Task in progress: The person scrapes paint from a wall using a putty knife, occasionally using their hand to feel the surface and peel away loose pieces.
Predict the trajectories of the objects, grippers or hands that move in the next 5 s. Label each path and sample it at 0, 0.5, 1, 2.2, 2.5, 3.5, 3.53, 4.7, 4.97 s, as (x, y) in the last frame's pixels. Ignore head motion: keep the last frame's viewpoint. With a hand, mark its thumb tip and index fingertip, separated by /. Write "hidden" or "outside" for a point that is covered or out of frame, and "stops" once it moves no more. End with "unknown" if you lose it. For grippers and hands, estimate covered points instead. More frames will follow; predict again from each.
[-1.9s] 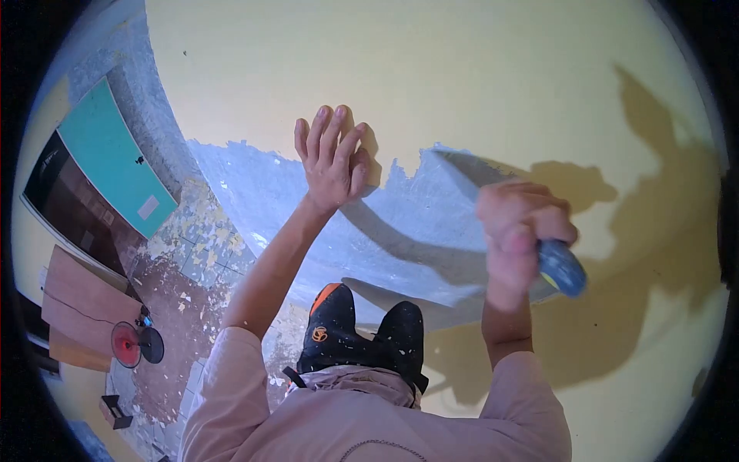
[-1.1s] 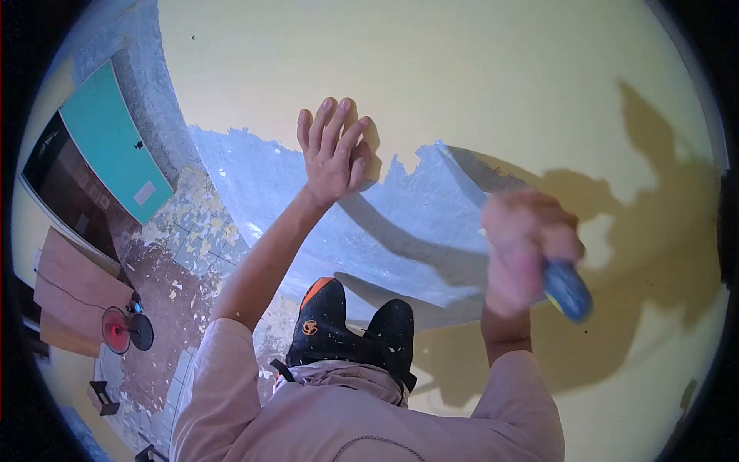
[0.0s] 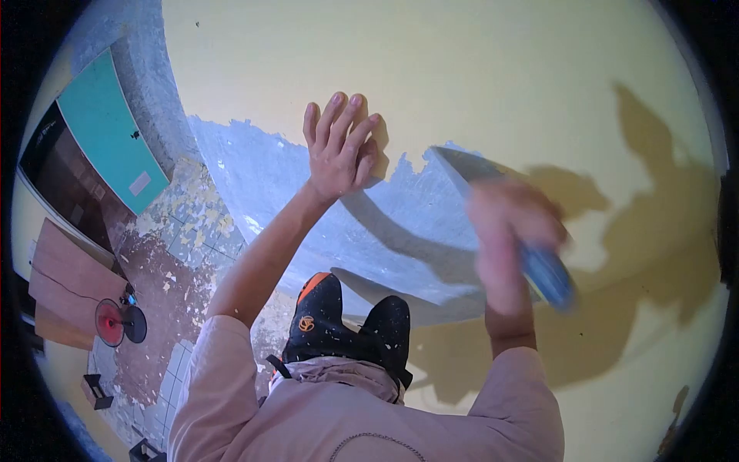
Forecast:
putty knife with blue and yellow handle: (501, 218) (497, 207) (474, 219) (499, 226) (482, 210) (430, 333) (430, 340) (420, 239) (413, 244)
right hand: (485, 235)/(511, 247) (466, 230)/(497, 238) (438, 236)/(470, 249) (463, 207)/(490, 233) (438, 199)/(480, 220) (435, 313)/(436, 317) (434, 319)/(436, 323) (408, 265)/(395, 264) (399, 267)/(391, 266)

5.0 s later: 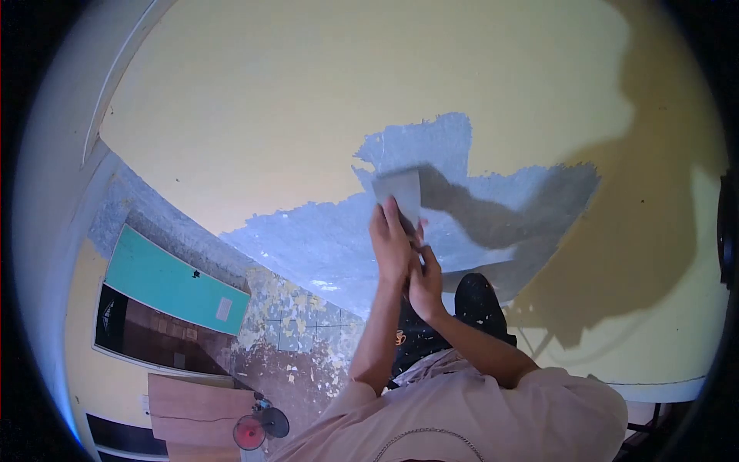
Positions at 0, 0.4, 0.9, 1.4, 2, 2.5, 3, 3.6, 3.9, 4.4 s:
putty knife with blue and yellow handle: (408, 224) (398, 212) (397, 226) (396, 214) (394, 221) (386, 224) (426, 239) (420, 241) (408, 221) (400, 211)
left hand: (387, 194)/(403, 211) (378, 179)/(395, 196) (375, 195)/(394, 205) (370, 182)/(391, 196) (370, 188)/(392, 196) (365, 192)/(386, 206) (404, 214)/(417, 232) (398, 210)/(416, 223) (383, 190)/(401, 204) (373, 177)/(396, 191)
right hand: (410, 248)/(407, 252) (401, 241)/(397, 246) (399, 252)/(395, 257) (397, 242)/(396, 250) (392, 246)/(390, 250) (386, 256)/(389, 256) (425, 263)/(426, 257) (419, 266)/(418, 272) (411, 250)/(409, 256) (401, 242)/(398, 249)

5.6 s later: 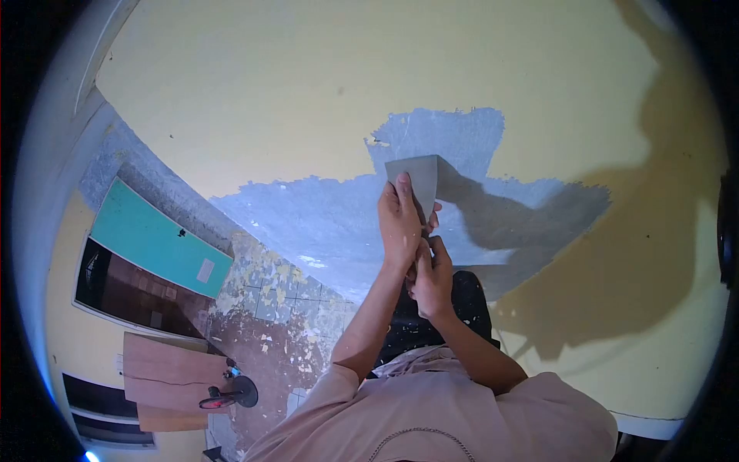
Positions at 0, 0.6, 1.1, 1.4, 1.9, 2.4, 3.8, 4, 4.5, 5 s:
putty knife with blue and yellow handle: (423, 213) (413, 212) (401, 191) (401, 191) (406, 207) (406, 182) (412, 197) (406, 177) (420, 203) (418, 179)
left hand: (400, 168)/(415, 188) (394, 169)/(410, 191) (378, 140)/(402, 155) (377, 143)/(400, 159) (384, 160)/(406, 172) (382, 133)/(404, 146) (388, 149)/(409, 162) (377, 124)/(402, 139) (397, 147)/(415, 163) (394, 122)/(419, 142)
right hand: (417, 237)/(411, 246) (409, 241)/(402, 248) (395, 226)/(388, 234) (394, 226)/(390, 235) (400, 235)/(396, 240) (399, 215)/(393, 227) (407, 226)/(401, 237) (403, 211)/(397, 223) (414, 229)/(408, 242) (416, 211)/(409, 228)

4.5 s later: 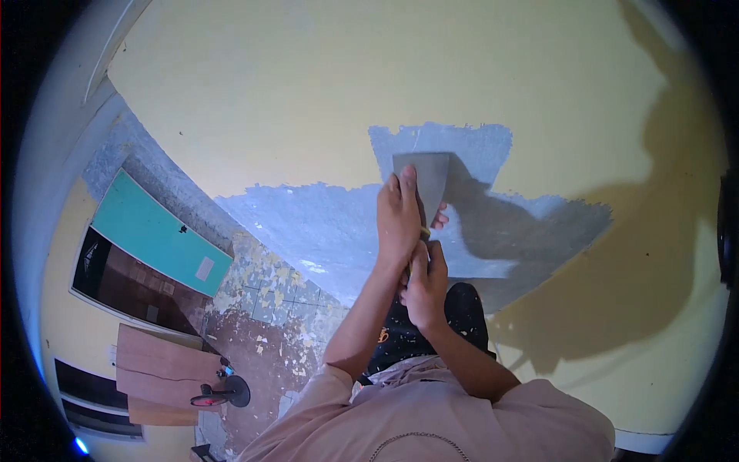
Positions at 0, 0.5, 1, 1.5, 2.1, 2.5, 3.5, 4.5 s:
putty knife with blue and yellow handle: (426, 215) (426, 192) (486, 335) (493, 272) (456, 252) (485, 221) (489, 195) (487, 187)
left hand: (406, 159)/(423, 176) (405, 134)/(428, 155) (425, 284)/(416, 267) (435, 233)/(438, 202) (421, 282)/(429, 274) (478, 189)/(486, 193) (482, 149)/(484, 172) (476, 139)/(480, 165)
right hand: (419, 240)/(412, 253) (422, 223)/(415, 239) (487, 333)/(485, 339) (490, 300)/(488, 300) (466, 278)/(453, 280) (479, 252)/(469, 244) (477, 233)/(470, 217) (476, 224)/(465, 216)

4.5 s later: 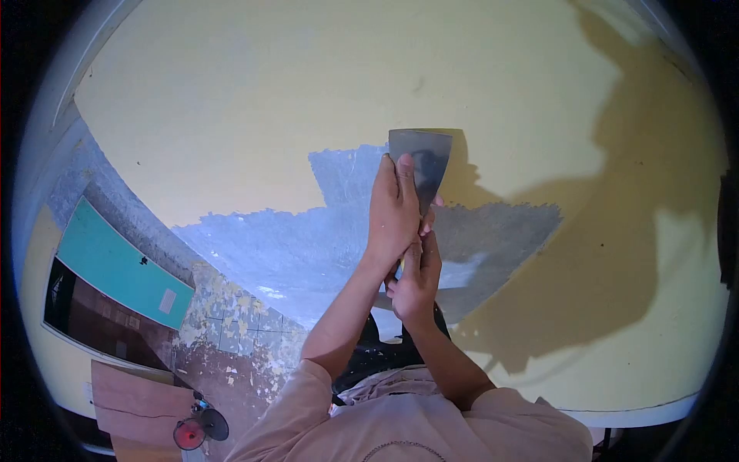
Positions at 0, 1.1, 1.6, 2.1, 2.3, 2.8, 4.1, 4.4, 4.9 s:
putty knife with blue and yellow handle: (421, 201) (415, 213) (417, 201) (418, 222) (422, 198) (419, 214) (429, 215) (430, 217) (433, 204)
left hand: (406, 157)/(412, 180) (401, 172)/(408, 192) (405, 160)/(412, 183) (407, 173)/(410, 195) (413, 158)/(418, 184) (401, 170)/(406, 187) (417, 174)/(420, 195) (417, 181)/(417, 199) (425, 165)/(426, 189)
right hand: (413, 237)/(403, 230) (410, 246)/(404, 230) (411, 242)/(404, 228) (417, 247)/(409, 232) (415, 234)/(406, 219) (415, 245)/(408, 228) (425, 247)/(418, 232) (425, 246)/(422, 225) (424, 241)/(416, 224)

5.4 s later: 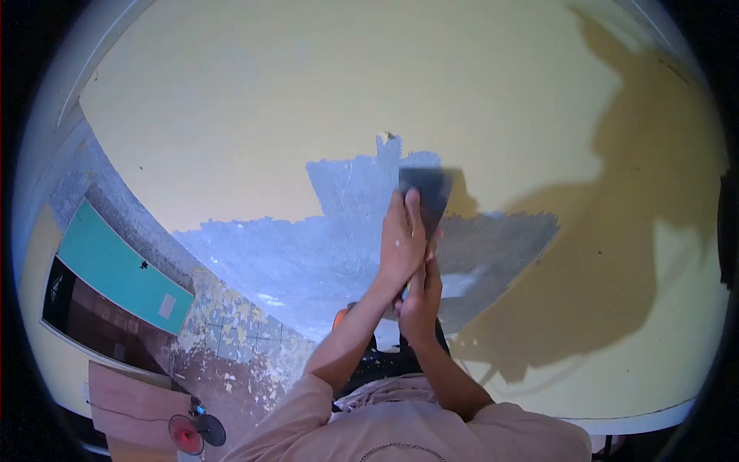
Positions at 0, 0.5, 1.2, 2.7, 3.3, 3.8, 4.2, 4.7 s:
putty knife with blue and yellow handle: (425, 231) (431, 215) (427, 228) (441, 209) (444, 217) (439, 220) (442, 222) (444, 208)
left hand: (415, 190)/(414, 211) (422, 175)/(423, 200) (420, 187)/(425, 205) (435, 164)/(438, 189) (438, 176)/(437, 197) (435, 178)/(431, 202) (436, 184)/(435, 205) (436, 169)/(431, 190)
right hand: (420, 261)/(416, 244) (422, 247)/(412, 246) (420, 257)/(415, 239) (434, 240)/(429, 221) (438, 247)/(431, 230) (430, 251)/(423, 247) (433, 250)/(428, 241) (433, 239)/(424, 220)

